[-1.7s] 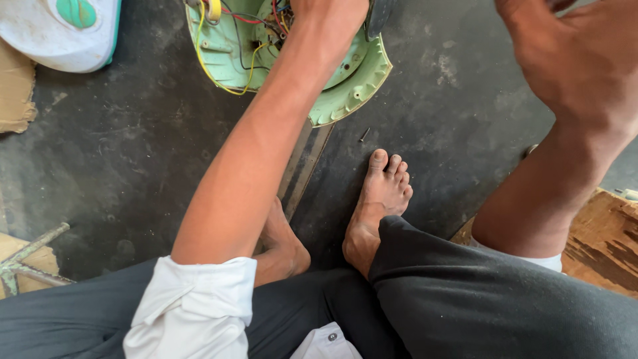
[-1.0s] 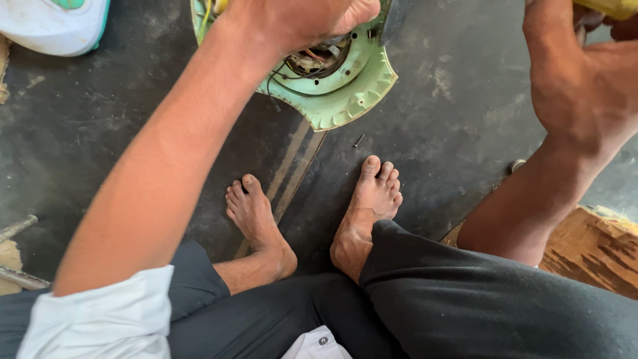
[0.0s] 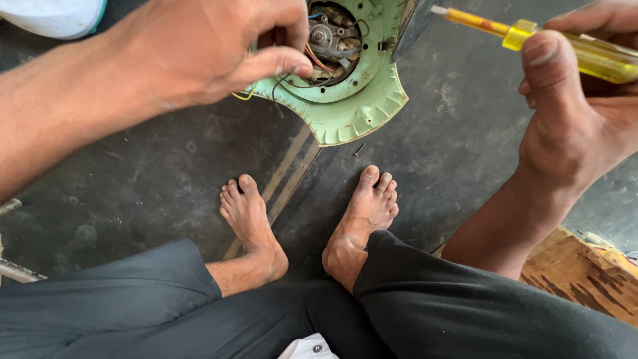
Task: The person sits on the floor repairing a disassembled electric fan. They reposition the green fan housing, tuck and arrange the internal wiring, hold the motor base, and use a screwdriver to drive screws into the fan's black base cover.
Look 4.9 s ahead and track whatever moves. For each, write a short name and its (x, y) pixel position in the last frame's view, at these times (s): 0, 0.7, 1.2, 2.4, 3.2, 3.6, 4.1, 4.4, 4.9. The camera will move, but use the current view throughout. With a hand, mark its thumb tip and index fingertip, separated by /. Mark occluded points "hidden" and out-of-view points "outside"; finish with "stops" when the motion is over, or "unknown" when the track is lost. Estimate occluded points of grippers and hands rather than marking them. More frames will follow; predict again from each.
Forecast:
green fan housing with motor and wires: (334, 68) (334, 68) (334, 68) (334, 68) (328, 47) (332, 47) (330, 50) (330, 36) (327, 43)
yellow tester screwdriver: (553, 45) (540, 50) (515, 49) (520, 45) (445, 83) (433, 107) (448, 111) (468, 95) (437, 114)
left hand: (308, 72)/(288, 48) outside (283, 27)/(281, 14) outside (230, 2)/(206, 32) (264, 47)/(227, 51) (247, 27)/(222, 37) (249, 7)/(225, 24) (269, 44)/(234, 50)
right hand: (536, 55)/(557, 40) (521, 38)/(549, 40) (494, 30)/(522, 41) (500, 28)/(534, 29) (411, 68)/(431, 64) (399, 97)/(405, 75) (425, 95)/(410, 87) (443, 78)/(428, 65) (414, 86)/(413, 78)

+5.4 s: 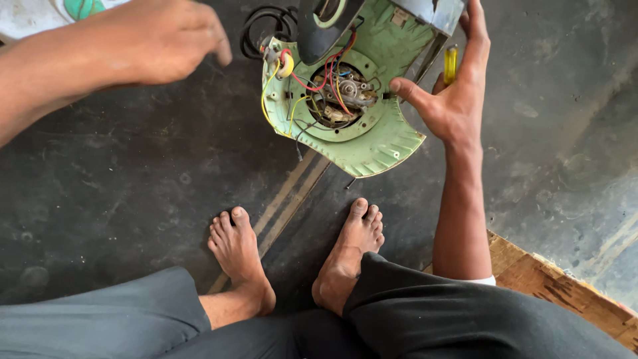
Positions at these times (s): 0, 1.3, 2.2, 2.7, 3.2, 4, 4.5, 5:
green fan housing with motor and wires: (342, 92) (342, 92) (342, 92) (342, 92) (342, 92) (342, 92) (281, 82) (275, 88)
black vented base cover: (424, 12) (403, 3) (372, 52) (365, 67) (352, 86) (359, 89) (368, 81) (357, 79)
yellow tester screwdriver: (451, 65) (465, 38) (597, 93) (518, 140) (464, 162) (459, 157) (486, 155) (471, 156)
left hand: (205, 49)/(220, 54) (196, 127)/(182, 128) (290, 9)/(292, 3) unknown
right hand: (391, 89)/(471, 8) (434, 46)/(461, 25) (553, 50)/(545, 49) (497, 115)/(460, 124) (420, 149)/(431, 132) (425, 139)/(421, 126) (466, 129)/(440, 121) (442, 137)/(430, 118)

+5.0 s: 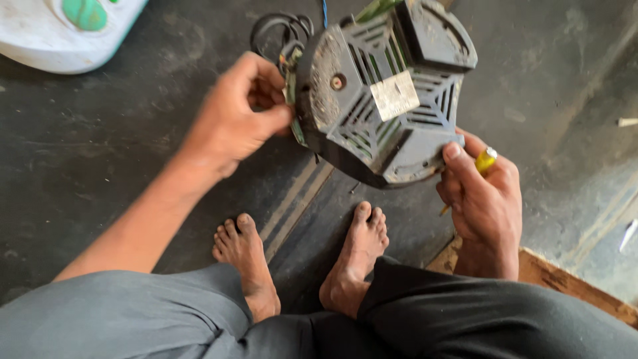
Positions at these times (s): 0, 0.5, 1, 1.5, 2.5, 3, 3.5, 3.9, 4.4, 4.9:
yellow tester screwdriver: (481, 165) (482, 160) (466, 158) (462, 161) (452, 163) (470, 164) (465, 157) (461, 159) (464, 157) (468, 161)
left hand: (294, 111)/(284, 86) (302, 116)/(286, 104) (292, 99)/(285, 56) (317, 151)/(313, 36) (311, 157)/(310, 45) (307, 162)/(303, 38) (313, 157)/(312, 46) (315, 162)/(316, 41) (319, 164)/(315, 48) (326, 165)/(308, 50)
right hand: (456, 146)/(441, 128) (452, 153)/(443, 120) (447, 149)/(445, 117) (446, 151)/(440, 120) (436, 154)/(433, 121) (442, 151)/(438, 116) (443, 149)/(433, 115) (435, 145)/(441, 112) (445, 140)/(441, 113) (450, 146)/(449, 116)

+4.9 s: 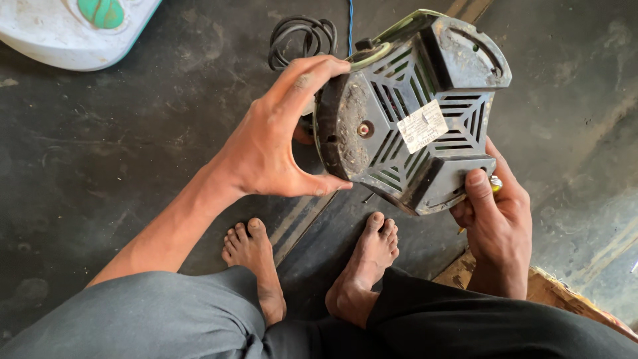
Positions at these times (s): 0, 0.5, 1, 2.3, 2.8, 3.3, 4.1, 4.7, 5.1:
green fan housing with motor and wires: (318, 125) (319, 126) (318, 125) (313, 148) (321, 153) (329, 155) (329, 129) (325, 133) (321, 136)
black vented base cover: (414, 120) (412, 117) (412, 123) (384, 128) (373, 134) (377, 132) (369, 142) (372, 157) (375, 151)
yellow tester screwdriver: (492, 185) (486, 184) (555, 210) (404, 177) (419, 140) (439, 148) (360, 134) (386, 125) (393, 118)
left hand: (345, 185)/(337, 70) (338, 186)/(338, 63) (336, 180)/(295, 103) (344, 189)/(310, 128) (338, 188)/(310, 130) (339, 185)/(317, 127) (342, 172)/(309, 87) unknown
right hand: (476, 169)/(476, 135) (465, 167)/(467, 132) (492, 178)/(547, 136) (356, 183)/(388, 122) (367, 166)/(386, 110) (367, 160)/(382, 106) (353, 179)/(317, 98) (358, 189)/(333, 108) (360, 184)/(335, 100)

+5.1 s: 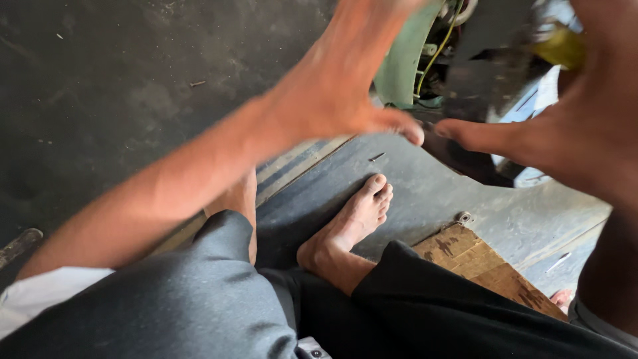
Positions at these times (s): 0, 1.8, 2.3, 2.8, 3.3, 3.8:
green fan housing with motor and wires: (409, 55) (408, 43) (403, 39) (408, 40) (417, 33) (427, 26)
black vented base cover: (498, 90) (476, 75) (489, 74) (507, 56) (549, 23) (539, 48)
yellow tester screwdriver: (560, 47) (515, 33) (542, 50) (539, 61) (534, 67) (537, 76)
left hand: (400, 138)/(432, 6) (411, 80)/(411, 13) (396, 82)/(395, 8) (395, 103)/(404, 27) (402, 105)/(409, 34) (481, 96)/outside
right hand: (440, 132)/outside (428, 106)/(493, 5) (442, 123)/(504, 5) (442, 103)/outside (435, 128)/outside (448, 113)/outside

